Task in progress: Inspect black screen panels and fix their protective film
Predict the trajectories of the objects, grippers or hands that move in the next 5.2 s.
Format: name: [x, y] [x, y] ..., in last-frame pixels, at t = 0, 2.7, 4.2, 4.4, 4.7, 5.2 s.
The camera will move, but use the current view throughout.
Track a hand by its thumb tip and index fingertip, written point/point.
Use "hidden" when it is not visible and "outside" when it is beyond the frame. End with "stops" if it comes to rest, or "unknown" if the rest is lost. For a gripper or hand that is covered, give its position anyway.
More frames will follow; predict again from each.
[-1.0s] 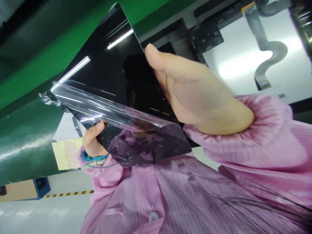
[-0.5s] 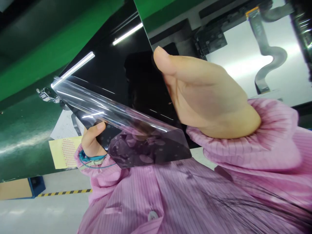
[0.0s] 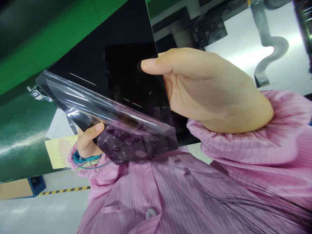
black screen panel with protective film: [119, 88] [128, 110] [114, 96] [114, 97] [139, 95] [156, 95]

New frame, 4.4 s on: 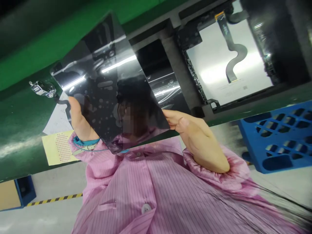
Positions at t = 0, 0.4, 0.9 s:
black screen panel with protective film: [111, 88] [133, 87] [148, 90]
left hand: [76, 94]/[89, 81] [107, 86]/[118, 84] [134, 82]/[131, 75]
right hand: [178, 117]/[156, 112] [180, 116]/[169, 107] [185, 107]/[180, 102]

